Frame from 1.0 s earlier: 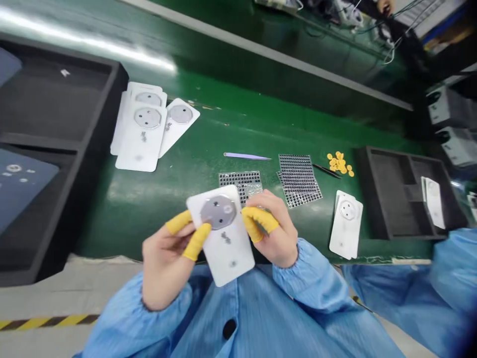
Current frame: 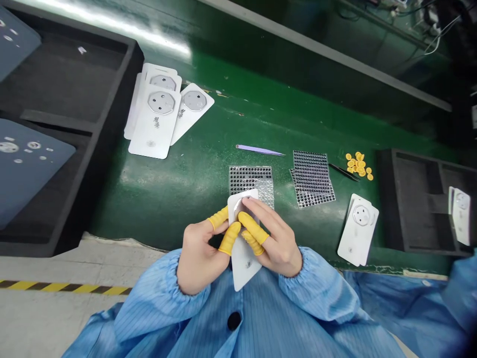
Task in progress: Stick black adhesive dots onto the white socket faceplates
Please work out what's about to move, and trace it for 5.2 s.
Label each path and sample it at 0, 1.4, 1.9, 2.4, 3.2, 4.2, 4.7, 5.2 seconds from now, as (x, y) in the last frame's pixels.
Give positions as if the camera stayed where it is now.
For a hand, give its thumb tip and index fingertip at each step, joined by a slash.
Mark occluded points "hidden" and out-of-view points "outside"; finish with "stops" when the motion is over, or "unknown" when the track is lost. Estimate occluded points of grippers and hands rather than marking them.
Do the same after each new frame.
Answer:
white faceplate: (244, 244) (247, 236) (321, 235) (364, 235) (355, 219) stops
white faceplate: (156, 121) (156, 121) (156, 121) (123, 107) (247, 250) (220, 235) (200, 210) (202, 213)
purple tweezers: (259, 150) (259, 150) (259, 150) (259, 150) (259, 150) (259, 150) (258, 139) (215, 189)
left hand: (235, 232)/(244, 220) (246, 216)/(243, 213) (194, 145)/(176, 129) (145, 136)/(122, 100) (254, 269)/(254, 210) (246, 209)/(236, 214) (189, 202)/(189, 192) (191, 207)/(191, 208)
right hand: (247, 239)/(238, 220) (249, 224)/(265, 186) unknown

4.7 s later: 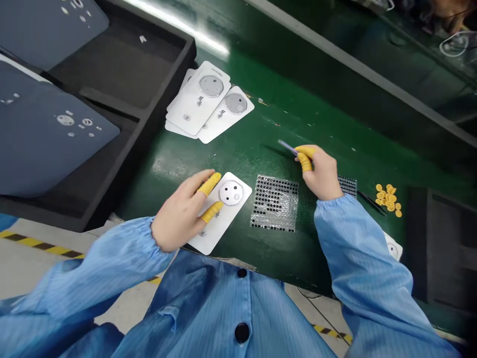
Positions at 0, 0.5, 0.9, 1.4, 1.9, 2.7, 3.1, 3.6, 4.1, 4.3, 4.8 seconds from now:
purple tweezers: (294, 152) (241, 195) (247, 198) (247, 195) (294, 153) (291, 151) (250, 192) (248, 192) (245, 193) (245, 191) hidden
left hand: (216, 203)/(215, 192) (214, 207)/(214, 208) (212, 211)/(213, 210) (210, 212)/(212, 212) (209, 213)/(217, 207) (215, 208)/(222, 199) (213, 208)/(215, 206) (212, 209)/(217, 208) (206, 214)/(214, 210) (207, 214)/(213, 210) (210, 209)/(222, 196)
right hand: (299, 157)/(292, 149) (258, 206)/(232, 197) (254, 205)/(240, 208) (256, 202)/(237, 198) (296, 160)/(287, 153) (286, 156)/(281, 151) (254, 200)/(234, 197) (246, 197)/(242, 206) (245, 201)/(244, 206) (246, 198)/(237, 200) (284, 168)/(277, 163)

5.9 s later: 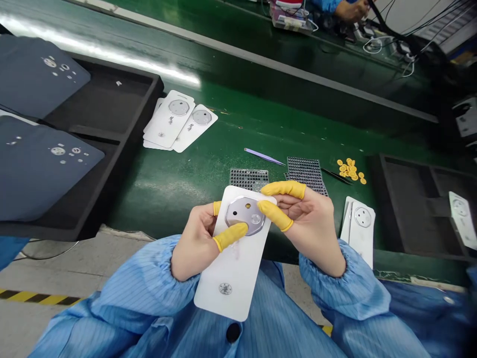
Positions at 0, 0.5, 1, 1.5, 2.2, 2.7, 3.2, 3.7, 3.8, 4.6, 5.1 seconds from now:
white faceplate: (236, 249) (224, 273) (228, 254) (196, 199) (193, 202) (196, 203) (196, 201) (195, 202) (195, 202) (197, 205) (190, 199)
purple tweezers: (264, 156) (264, 156) (264, 156) (262, 149) (220, 191) (224, 193) (221, 190) (222, 192) (220, 194) (220, 198) (251, 169)
right hand: (260, 207)/(266, 194) (287, 205)/(280, 194) (282, 164)/(274, 151) (266, 152)/(264, 148) (237, 198)/(208, 193) (229, 202)/(213, 197) (236, 196)/(213, 194) (244, 206)/(215, 196) (241, 209)/(213, 198) (230, 208)/(212, 204) (252, 167)/(249, 159)

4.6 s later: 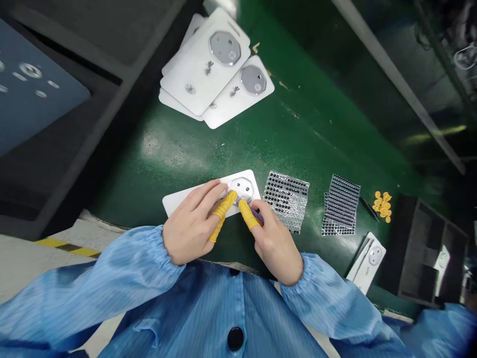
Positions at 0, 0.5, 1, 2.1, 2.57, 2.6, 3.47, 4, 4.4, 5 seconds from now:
white faceplate: (212, 199) (209, 194) outside (350, 255) (363, 266) (367, 268) (371, 266) stops
white faceplate: (207, 65) (207, 65) (207, 65) (207, 65) (217, 57) (218, 56) (247, 245) (282, 273) (278, 270) (274, 265)
sheet of black adhesive dots: (285, 201) (285, 201) (285, 201) (285, 201) (285, 201) (285, 201) (313, 258) (304, 253) (295, 239) (286, 226)
purple tweezers: (252, 209) (307, 185) (292, 191) (305, 164) stops
left hand: (214, 219)/(230, 204) (223, 202)/(224, 156) unknown
right hand: (261, 224)/(239, 212) (317, 192)/(309, 173) (295, 200)/(290, 183) (399, 295)/(384, 262) (378, 268)/(383, 259) (377, 270)/(384, 256) (300, 278)/(319, 276) (298, 274)/(300, 266) unknown

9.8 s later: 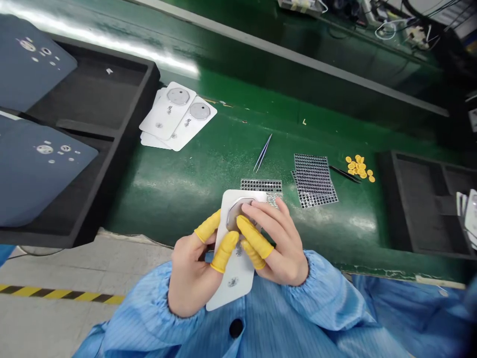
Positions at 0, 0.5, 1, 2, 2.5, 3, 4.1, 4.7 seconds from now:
white faceplate: (236, 249) (239, 250) (241, 250) (258, 242) (267, 259) (375, 237) (389, 244) hidden
white faceplate: (168, 109) (168, 109) (168, 109) (168, 109) (168, 109) (172, 109) (227, 216) (232, 214)
sheet of black adhesive dots: (262, 194) (262, 194) (262, 194) (262, 194) (262, 194) (262, 194) (249, 206) (250, 204)
left hand: (235, 243)/(238, 226) (240, 243)/(240, 240) (241, 243)/(240, 243) (256, 229)/(256, 232) (274, 226)/(258, 241) (191, 119)/(162, 101) (243, 216)/(240, 213) (244, 220)/(236, 209)
right hand: (250, 242)/(238, 232) (251, 246)/(244, 231) (253, 247)/(241, 220) (263, 227)/(272, 205) (279, 227)/(285, 206) (377, 211)/(381, 203) (250, 226)/(239, 218) unknown

